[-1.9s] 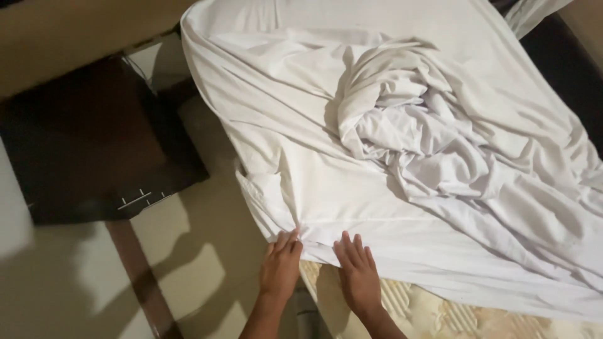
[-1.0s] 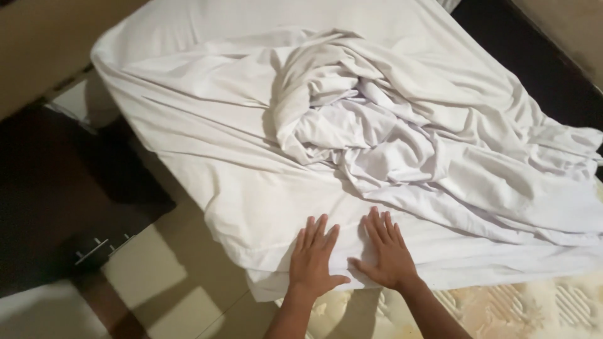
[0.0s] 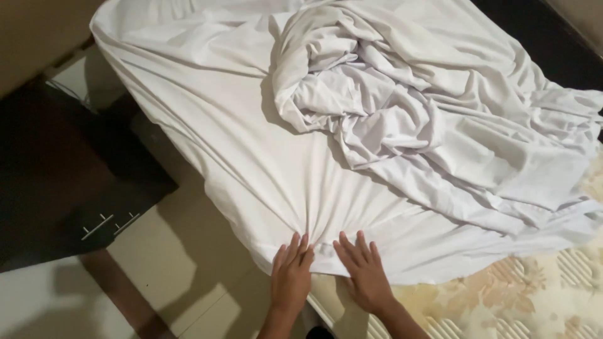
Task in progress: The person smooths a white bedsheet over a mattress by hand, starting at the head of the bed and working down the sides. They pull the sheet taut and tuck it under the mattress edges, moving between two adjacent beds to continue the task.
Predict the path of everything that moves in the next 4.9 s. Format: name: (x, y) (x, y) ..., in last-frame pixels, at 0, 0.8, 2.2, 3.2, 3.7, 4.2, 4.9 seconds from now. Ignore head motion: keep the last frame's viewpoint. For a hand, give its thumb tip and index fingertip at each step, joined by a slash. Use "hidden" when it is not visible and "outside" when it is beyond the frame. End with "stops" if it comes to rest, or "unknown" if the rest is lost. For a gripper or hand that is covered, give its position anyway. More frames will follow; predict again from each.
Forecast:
white bedsheet: (344, 108) (337, 108) (347, 93) (359, 120) (354, 112) (365, 112) (379, 118)
left hand: (308, 260)/(311, 245) (313, 181)/(305, 149) (347, 188)/(350, 179) (358, 263)/(362, 239) (352, 255)/(354, 231) (361, 247)/(361, 223) (372, 238)/(372, 214)
right hand: (349, 277)/(337, 241) (352, 193)/(358, 166) (364, 191)/(354, 166) (364, 259)/(367, 229) (357, 253)/(361, 223) (363, 241)/(366, 212) (374, 232)/(378, 203)

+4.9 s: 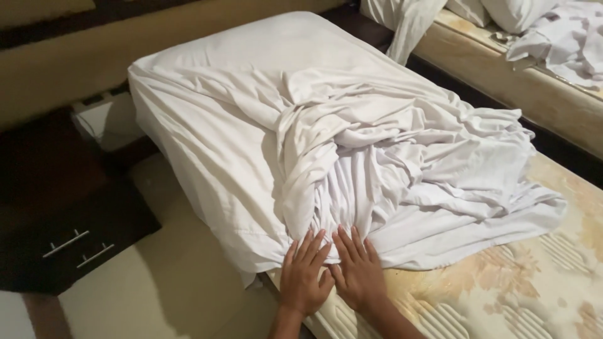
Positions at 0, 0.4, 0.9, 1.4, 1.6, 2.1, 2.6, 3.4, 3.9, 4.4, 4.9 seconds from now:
white bedsheet: (334, 146) (344, 150) (350, 149) (355, 143) (354, 142) (347, 142) (346, 146) (347, 149) (354, 150) (379, 157) (375, 155)
left hand: (329, 270)/(329, 243) (333, 276)/(334, 247) (328, 266)/(310, 231) (330, 265)/(302, 226) (328, 266)/(303, 229) (328, 270)/(317, 230) (318, 262)/(323, 242) (306, 263)/(292, 241) (339, 234)/(342, 201) (426, 232)/(446, 218) (424, 255)/(438, 232)
right hand: (333, 267)/(337, 233) (336, 269)/(341, 235) (328, 261)/(328, 214) (325, 253)/(308, 222) (331, 247)/(314, 219) (412, 229)/(415, 200) (345, 264)/(340, 225) (330, 270)/(335, 229) (372, 241)/(361, 215) (479, 269)/(483, 239) (415, 281)/(441, 235)

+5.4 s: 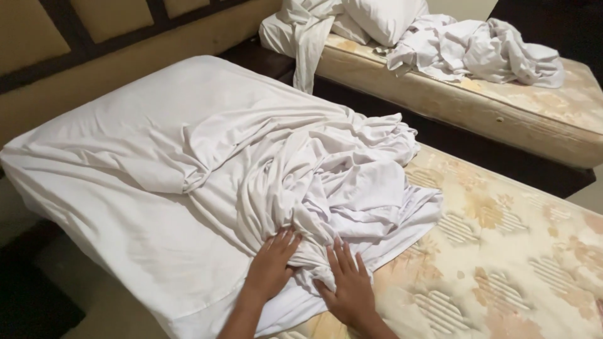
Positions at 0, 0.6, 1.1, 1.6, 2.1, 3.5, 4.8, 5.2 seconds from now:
white bedsheet: (250, 177) (250, 174) (247, 180) (252, 183) (278, 174) (249, 174) (242, 185) (241, 187)
left hand: (294, 267)/(299, 236) (295, 262)/(302, 231) (289, 259)/(300, 236) (321, 263)/(332, 238) (413, 285)/(403, 249) (269, 307)/(262, 289) (251, 321)/(253, 304) (300, 279)/(278, 249)
right hand: (316, 281)/(330, 246) (321, 279)/(333, 246) (320, 276)/(330, 245) (382, 273)/(374, 239) (443, 287)/(442, 250) (269, 315)/(263, 286) (325, 233)/(309, 210) (300, 264)/(287, 229)

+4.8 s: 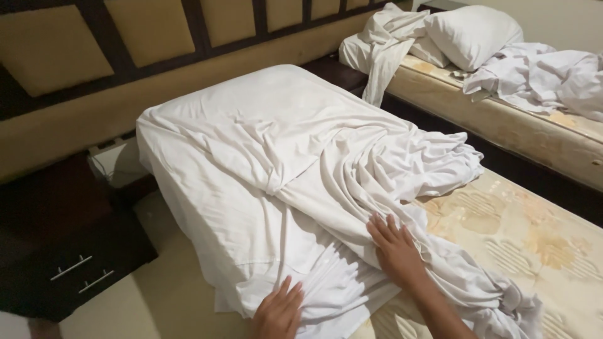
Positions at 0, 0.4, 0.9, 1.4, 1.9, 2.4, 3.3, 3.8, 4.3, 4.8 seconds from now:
left hand: (296, 309)/(300, 294) (348, 284)/(333, 250) (323, 301)/(329, 275) (351, 310)/(335, 275) (354, 289)/(350, 268) (323, 312)/(328, 300) (312, 310)/(319, 287) (285, 286)/(280, 262) (251, 292)/(254, 286) (227, 261)/(241, 242)
right hand: (380, 247)/(369, 221) (350, 270)/(344, 234) (409, 242)/(387, 218) (378, 254)/(388, 216) (388, 259)/(379, 229) (423, 253)/(412, 224) (344, 277)/(341, 245) (319, 299)/(303, 270) (324, 314)/(310, 298) (258, 270)/(258, 242)

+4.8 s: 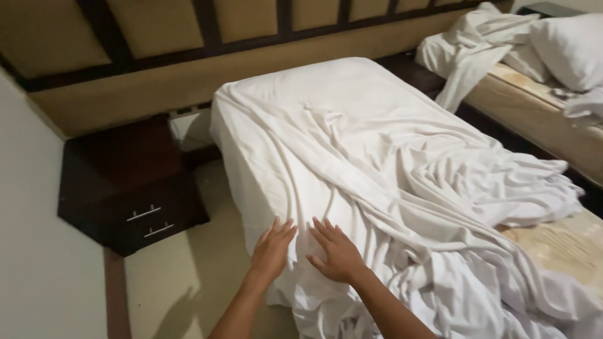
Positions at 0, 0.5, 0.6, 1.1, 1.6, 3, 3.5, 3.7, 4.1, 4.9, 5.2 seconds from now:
white bedsheet: (377, 188) (367, 180) (367, 179) (365, 179) (365, 180) (367, 185) stops
left hand: (279, 242)/(294, 226) (285, 240)/(297, 228) (284, 240)/(297, 228) (286, 240)/(297, 229) (285, 240)/(298, 227) (264, 263)/(272, 259) (311, 262)/(306, 233) (329, 262)/(317, 229) (319, 249)/(318, 237) (305, 261)/(311, 240) (306, 254)/(311, 245)
right hand: (309, 257)/(311, 230) (296, 246)/(305, 221) (298, 244)/(305, 221) (298, 245)/(304, 220) (299, 244)/(305, 220) (283, 277)/(274, 259) (324, 251)/(328, 224) (330, 256)/(338, 226) (330, 249)/(328, 231) (323, 264)/(328, 234) (327, 254)/(326, 234)

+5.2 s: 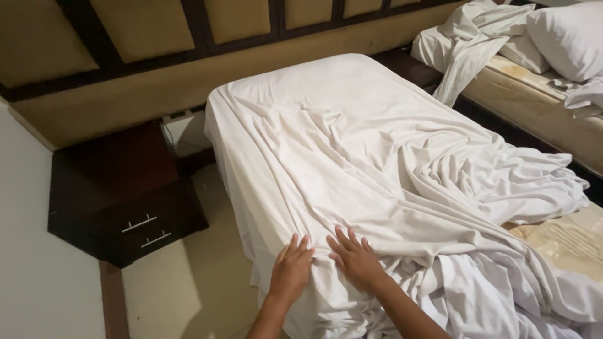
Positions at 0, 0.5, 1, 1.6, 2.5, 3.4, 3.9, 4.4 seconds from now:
left hand: (310, 259)/(314, 250) (280, 286)/(280, 284) (330, 293)/(319, 258) (334, 279)/(338, 266) (321, 251)/(323, 233) (322, 273)/(310, 251) (324, 254)/(325, 241) (320, 267)/(317, 255)
right hand: (331, 259)/(330, 237) (304, 299)/(294, 283) (337, 274)/(336, 247) (352, 282)/(346, 249) (339, 260)/(343, 231) (339, 262)/(339, 239) (346, 257)/(346, 236) (349, 271)/(343, 254)

